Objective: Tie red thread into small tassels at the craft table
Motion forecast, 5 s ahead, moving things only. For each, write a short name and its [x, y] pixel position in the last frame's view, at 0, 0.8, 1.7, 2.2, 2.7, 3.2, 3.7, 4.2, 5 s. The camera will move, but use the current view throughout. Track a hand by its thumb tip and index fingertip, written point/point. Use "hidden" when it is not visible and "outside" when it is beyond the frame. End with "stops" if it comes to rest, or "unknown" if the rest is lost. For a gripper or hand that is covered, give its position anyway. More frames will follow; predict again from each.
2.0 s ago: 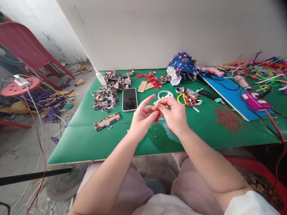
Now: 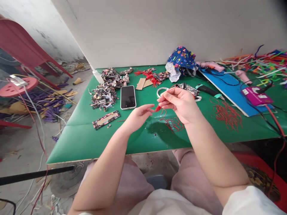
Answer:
red thread tassel: [159, 107] [156, 109] [153, 116] [152, 114] [155, 109] [156, 107] [161, 108] [148, 112] [135, 116]
left hand: [153, 113]/[157, 108] [159, 114]/[160, 107] [158, 109]/[158, 108] [157, 107]/[156, 113] [155, 109]/[157, 112] [155, 111]/[155, 117] [152, 113]/[152, 118] [155, 115]/[157, 100] [140, 105]/[145, 102]
right hand: [163, 92]/[164, 96] [157, 97]/[158, 100] [153, 103]/[154, 106] [153, 101]/[153, 105] [155, 99]/[156, 102] [161, 93]/[161, 97] [170, 92]/[170, 96] [146, 97]/[150, 99] [132, 100]/[136, 102]

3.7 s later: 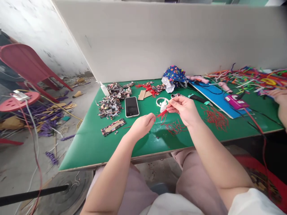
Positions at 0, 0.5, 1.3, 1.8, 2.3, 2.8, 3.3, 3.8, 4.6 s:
red thread tassel: [162, 113] [153, 117] [143, 120] [141, 121] [139, 123] [138, 122] [142, 116] [147, 117] [141, 107]
left hand: [155, 118]/[155, 123] [158, 119]/[158, 108] [147, 111]/[150, 109] [144, 115]/[146, 114] [141, 117]/[143, 117] [138, 116]/[140, 113] [144, 117]/[147, 117] [146, 114]/[149, 121] [142, 109]/[136, 97]
right hand: [168, 101]/[169, 104] [152, 105]/[154, 107] [141, 108]/[143, 109] [137, 111]/[141, 112] [136, 108]/[139, 107] [136, 114]/[136, 116] [139, 113]/[141, 115] [141, 104]/[143, 106] [136, 97]/[137, 99]

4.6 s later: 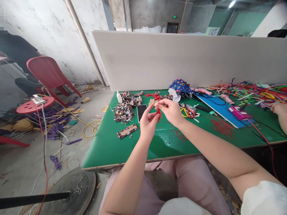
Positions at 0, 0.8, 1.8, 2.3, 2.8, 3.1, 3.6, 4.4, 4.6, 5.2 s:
red thread tassel: [158, 113] [154, 113] [156, 115] [155, 117] [156, 118] [154, 122] [156, 119] [156, 118] [157, 118] [156, 120]
left hand: [160, 114]/[153, 105] [156, 117]/[154, 110] [152, 121]/[154, 115] [156, 117]/[159, 119] [150, 115]/[152, 107] [156, 118]/[155, 108] [158, 119]/[159, 121] [157, 130]/[153, 131] [158, 129]/[159, 127] [156, 120]/[154, 112]
right hand: [156, 104]/[155, 107] [152, 103]/[153, 105] [152, 106]/[153, 108] [152, 107]/[152, 109] [152, 108]/[153, 111] [151, 110]/[150, 112] [153, 107]/[154, 110] [154, 106]/[156, 109] stops

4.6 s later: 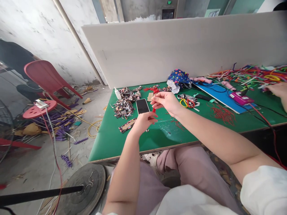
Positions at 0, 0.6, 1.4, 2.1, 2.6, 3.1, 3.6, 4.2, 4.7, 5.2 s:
red thread tassel: [154, 109] [154, 111] [153, 109] [156, 102] [165, 95] [162, 98] [163, 95] [161, 104] [162, 103] [162, 101]
left hand: [157, 120]/[158, 118] [154, 112]/[152, 104] [155, 113]/[156, 105] [156, 106]/[158, 108] [158, 111]/[162, 107] [164, 100]/[163, 98] [161, 104]/[157, 97] [160, 101]/[162, 101] [161, 102]/[160, 102] [162, 104]/[162, 102]
right hand: [152, 98]/[153, 99] [151, 99]/[154, 102] [149, 102]/[151, 104] [155, 95]/[155, 99] [164, 88]/[164, 91] [162, 90]/[161, 93] [160, 93]/[161, 96] [158, 97]/[158, 99] [158, 97]/[159, 100] [159, 93]/[160, 97]

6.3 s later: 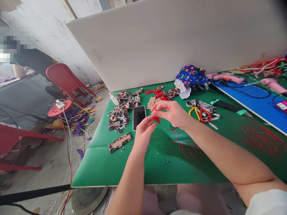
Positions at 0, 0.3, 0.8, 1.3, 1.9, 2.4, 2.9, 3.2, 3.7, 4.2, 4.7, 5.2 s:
red thread tassel: [157, 119] [155, 124] [158, 124] [158, 121] [155, 125] [157, 121] [158, 123] [154, 123] [159, 117] [160, 117] [160, 117] [156, 113]
left hand: [157, 123]/[156, 116] [154, 120]/[156, 116] [156, 121]/[159, 122] [159, 123]/[161, 120] [154, 120]/[158, 124] [157, 121]/[162, 119] [157, 125]/[162, 129] [152, 121]/[154, 111] [145, 120]/[141, 113] [148, 123]/[144, 114] [141, 109]/[142, 99] [162, 113]/[162, 119]
right hand: [151, 113]/[155, 115] [149, 116]/[152, 118] [150, 115]/[152, 118] [150, 114]/[153, 117] [149, 116]/[150, 118] [151, 112]/[152, 115] [155, 107]/[155, 110] [150, 113]/[152, 116] [157, 105]/[158, 108] [158, 103]/[160, 106] [156, 105]/[157, 109] [154, 108]/[155, 111]

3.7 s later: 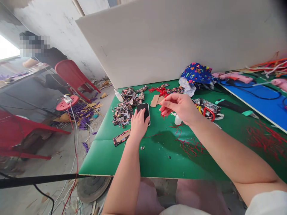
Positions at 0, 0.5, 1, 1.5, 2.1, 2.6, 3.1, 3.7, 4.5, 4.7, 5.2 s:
red thread tassel: [162, 113] [164, 114] [163, 113] [159, 110] [163, 113] [155, 119] [155, 117] [161, 119] [158, 116] [160, 115] [158, 122]
left hand: [149, 117]/[145, 109] [151, 120]/[148, 111] [146, 106]/[146, 96] [165, 110]/[165, 116] [166, 119]/[168, 118] [163, 114]/[158, 104] [157, 115]/[155, 105] [160, 116]/[164, 117] [160, 117]/[163, 122] [159, 118]/[162, 122] [158, 116]/[159, 108]
right hand: [161, 102]/[162, 105] [163, 100]/[164, 103] [161, 102]/[161, 105] [158, 105]/[159, 108] [162, 102]/[163, 105] [152, 114]/[154, 117] [152, 112]/[158, 116] [154, 111]/[159, 114] [155, 108]/[157, 111] [158, 106]/[159, 108] [155, 108]/[157, 111]

